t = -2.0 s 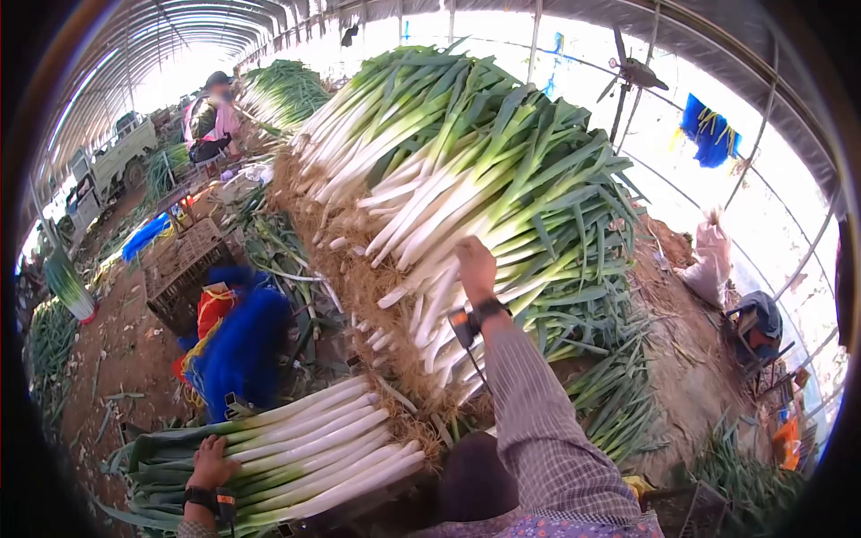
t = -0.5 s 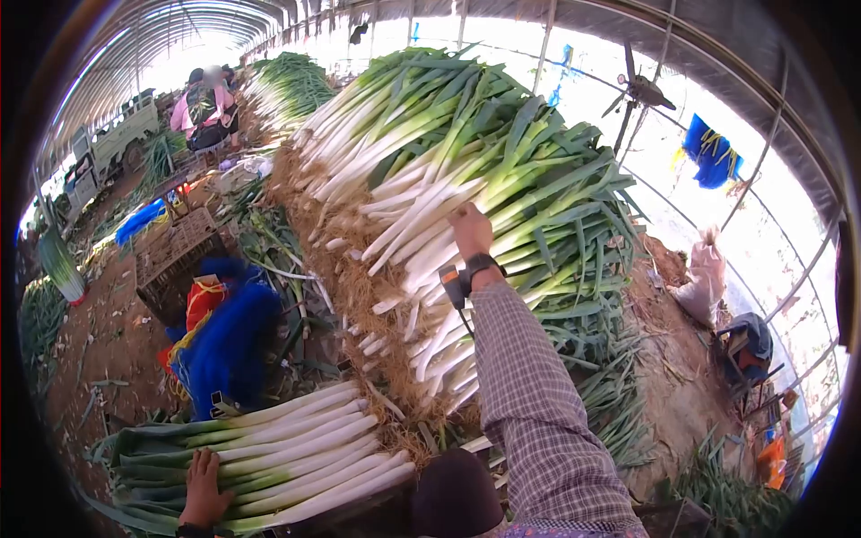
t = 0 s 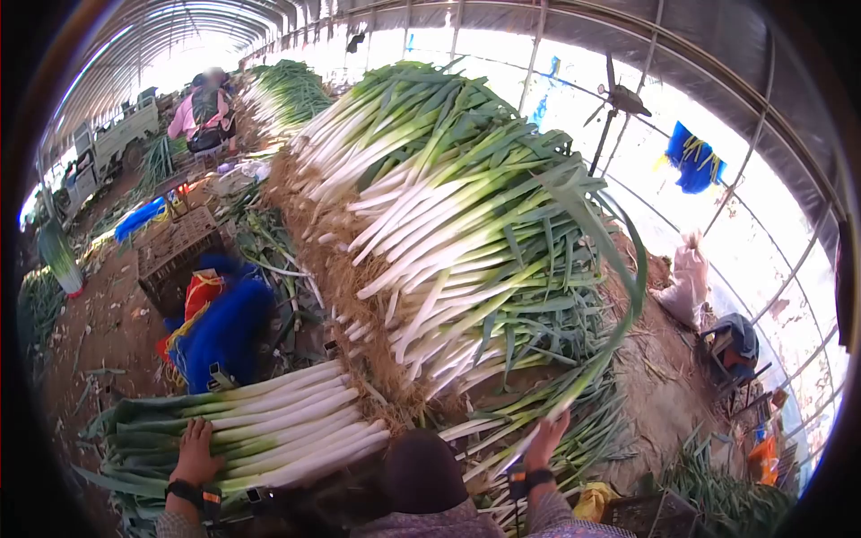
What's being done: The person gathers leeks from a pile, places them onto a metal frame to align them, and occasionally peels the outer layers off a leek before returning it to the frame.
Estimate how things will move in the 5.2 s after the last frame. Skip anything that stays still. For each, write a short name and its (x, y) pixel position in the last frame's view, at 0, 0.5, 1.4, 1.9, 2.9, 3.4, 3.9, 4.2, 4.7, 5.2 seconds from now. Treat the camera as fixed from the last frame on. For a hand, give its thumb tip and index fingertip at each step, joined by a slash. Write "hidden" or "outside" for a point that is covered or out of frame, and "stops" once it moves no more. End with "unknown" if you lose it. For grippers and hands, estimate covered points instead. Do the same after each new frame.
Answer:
thick white leek with roots: hidden (431, 209) (441, 200) (436, 221) (195, 456) (237, 452) (254, 450) (250, 452) (254, 463) (249, 466)
left hand: (220, 463)/(207, 425) (221, 464)/(206, 425) (221, 464)/(207, 425) (222, 465)/(206, 425) (220, 482)/(219, 480) (214, 471)/(208, 465) (228, 471)/(217, 460) stops
right hand: (542, 420)/(562, 409) (406, 238)/(413, 221) (426, 214)/(434, 222) (424, 230)/(423, 229) (251, 451)/(218, 425) (337, 400)/(328, 390) (353, 415)/(347, 412) (356, 413)/(348, 411) (384, 432)/(389, 420) (338, 430)/(338, 425)

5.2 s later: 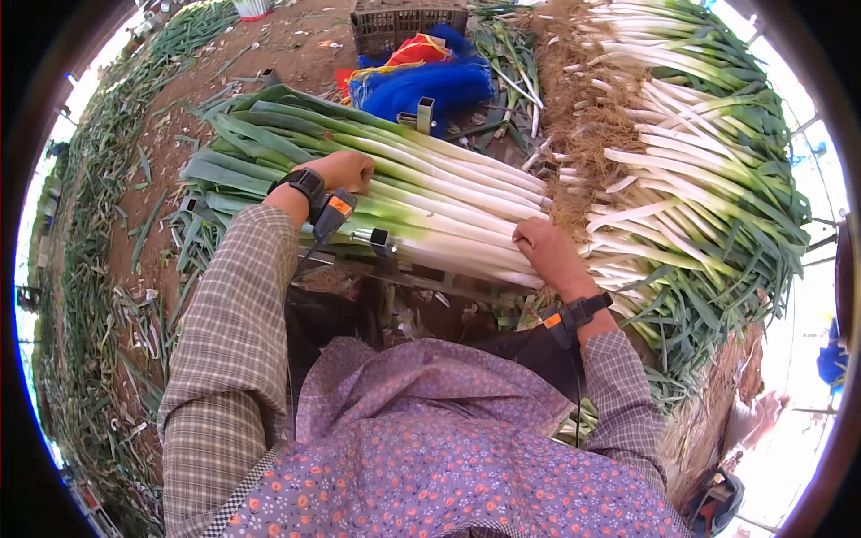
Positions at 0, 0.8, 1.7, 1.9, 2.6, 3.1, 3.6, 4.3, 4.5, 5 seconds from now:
straight white and green leek: hidden (690, 170) (690, 170) (690, 170) (691, 185) (735, 261) (378, 110) (374, 184) (376, 192) (374, 200)
left hand: (365, 194)/(362, 181) (355, 193)/(361, 186) (358, 184)/(362, 175) (359, 185)/(363, 176) (360, 180)/(361, 175) (358, 189)/(359, 184) (339, 208)/(342, 202) (344, 179)/(345, 164) (342, 185)/(343, 171) (341, 182)/(341, 177)
right hand: (520, 240)/(522, 236) (550, 236)/(551, 230) (488, 231)/(493, 227) (487, 233)/(493, 228) (641, 153)/(636, 161) (732, 251)/(723, 252) (428, 176)/(421, 133) (447, 215)/(432, 199) (436, 220)/(423, 208) (476, 230)/(478, 223)

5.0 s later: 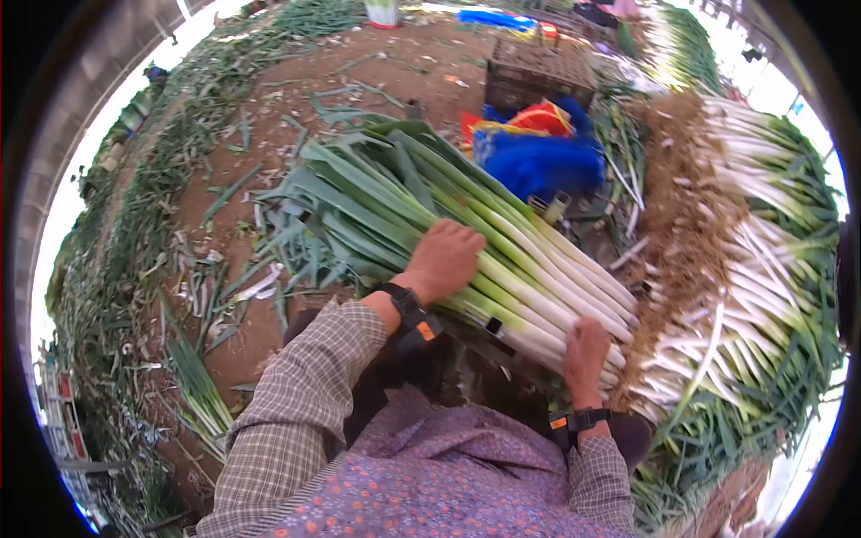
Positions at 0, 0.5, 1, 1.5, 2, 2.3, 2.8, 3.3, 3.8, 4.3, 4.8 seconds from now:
thick leek with bent leaves: (704, 363) (704, 363) (704, 363) (704, 381) (699, 407) (699, 445) (711, 451) (579, 174) (491, 241) (493, 263) (493, 263)
left hand: (473, 254)/(474, 249) (339, 145)/(330, 143) (483, 257)/(482, 252) (484, 253)/(484, 248) (481, 250)/(481, 245) (478, 249)/(477, 244) (479, 255)/(481, 251) (481, 259)/(479, 251) (484, 260)/(483, 247) (479, 259)/(484, 243) (482, 251)/(485, 241)
right hand: (574, 334)/(578, 328) (571, 331)/(579, 324) (573, 334)/(578, 328) (714, 344)/(704, 338) (714, 380)/(711, 379) (707, 426)/(704, 424) (724, 452)/(719, 442) (590, 257)/(601, 227) (563, 305)/(560, 288) (587, 319)/(591, 315) (632, 445)/(629, 443)

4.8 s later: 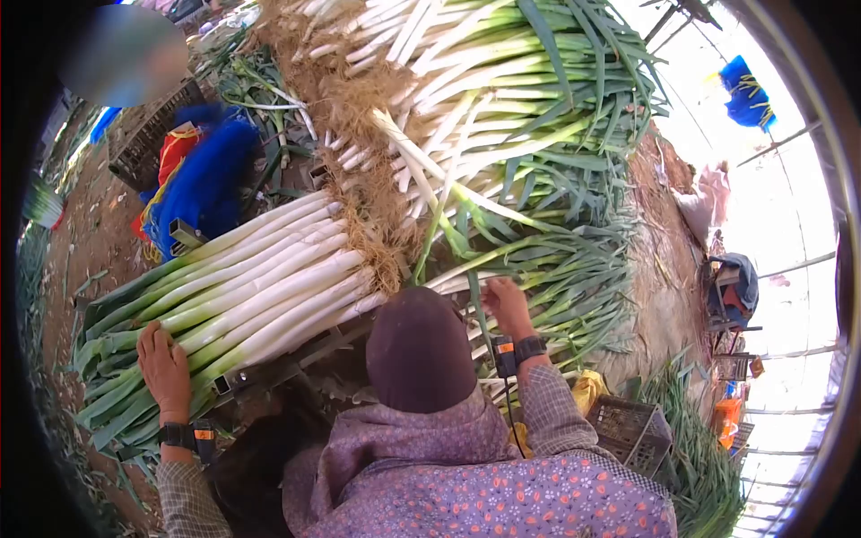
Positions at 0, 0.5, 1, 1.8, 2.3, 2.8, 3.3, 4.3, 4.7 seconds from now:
medium white and green leek: (491, 257) (491, 257) (466, 258) (485, 181) (135, 281) (170, 273) (199, 258) hidden hidden
thin curved leek: (447, 188) (447, 188) (447, 188) (447, 188) (447, 188) (436, 191) (425, 194) (609, 250) (570, 297)
left hand: (171, 349)/(165, 341) (170, 347)/(166, 342) (171, 347)/(168, 343) (172, 350)/(163, 339) (174, 351)/(159, 334) (151, 303)/(144, 283) (162, 301)/(158, 286) (156, 298)/(155, 283) (154, 297)/(152, 281)
right hand: (486, 280)/(482, 280) (443, 270)/(438, 282) (438, 280)/(443, 284) (502, 168)/(484, 166) (182, 252)/(165, 243) (251, 230)/(244, 233) (414, 197)/(411, 198) (621, 253)/(610, 246) (567, 300)/(567, 291)

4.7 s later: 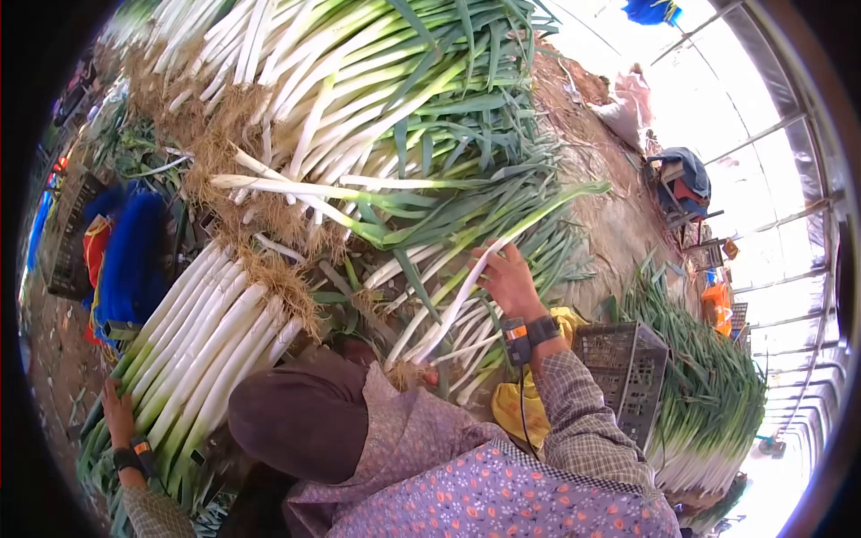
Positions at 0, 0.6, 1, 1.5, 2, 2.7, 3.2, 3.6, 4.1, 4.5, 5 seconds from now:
thin curved leek: (495, 249) (89, 295) (120, 370) (130, 361) (139, 352) hidden hidden hidden hidden hidden hidden
small tangled bunch of leeks: (330, 199) (330, 199) (330, 199) (330, 199) (330, 199) (354, 184) (559, 71) hidden hidden hidden hidden
leek with long drooping leaves: hidden hidden hidden hidden hidden hidden (419, 182) (419, 182) (427, 231) (421, 243) (56, 262)
right hand: (490, 254)/(488, 243) (111, 300)/(104, 290) (130, 320)/(116, 319) (199, 258)/(200, 258) (241, 217)/(240, 214) (348, 197)/(350, 176) (543, 85)/(550, 69) (376, 190)/(381, 183) (415, 260)/(415, 266) (420, 254)/(406, 256) (118, 358)/(96, 296)

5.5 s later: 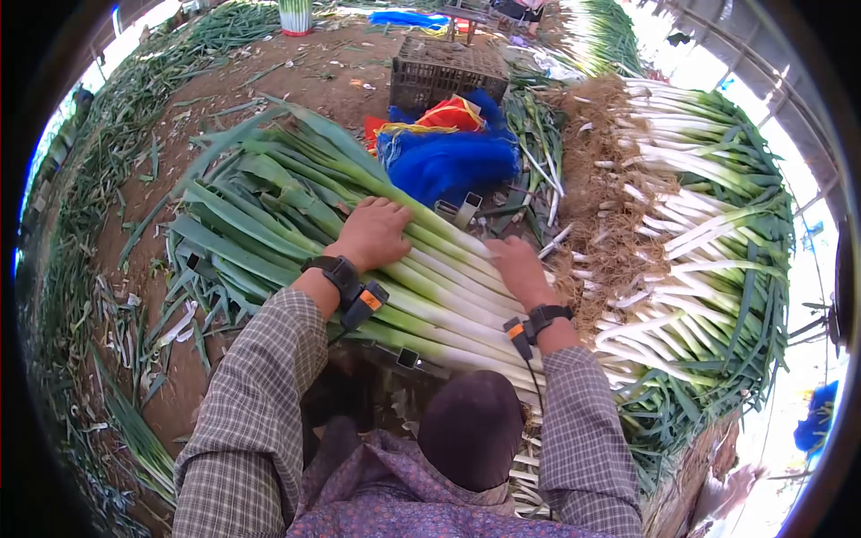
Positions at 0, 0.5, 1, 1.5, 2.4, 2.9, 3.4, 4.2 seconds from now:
left hand: (402, 237)/(405, 218) (403, 234)/(408, 213) (399, 169)/(396, 154) (377, 173)/(364, 165) (153, 406)/(147, 384) (229, 473)/(226, 458) (254, 455)/(258, 446) (308, 317)/(314, 299)
right hand: (494, 260)/(487, 242) (512, 270)/(513, 262) (512, 271)/(517, 265) (514, 271)/(519, 266) (520, 283)/(518, 265) (471, 318)/(468, 299) (417, 381)/(415, 358) (527, 383)/(530, 371)

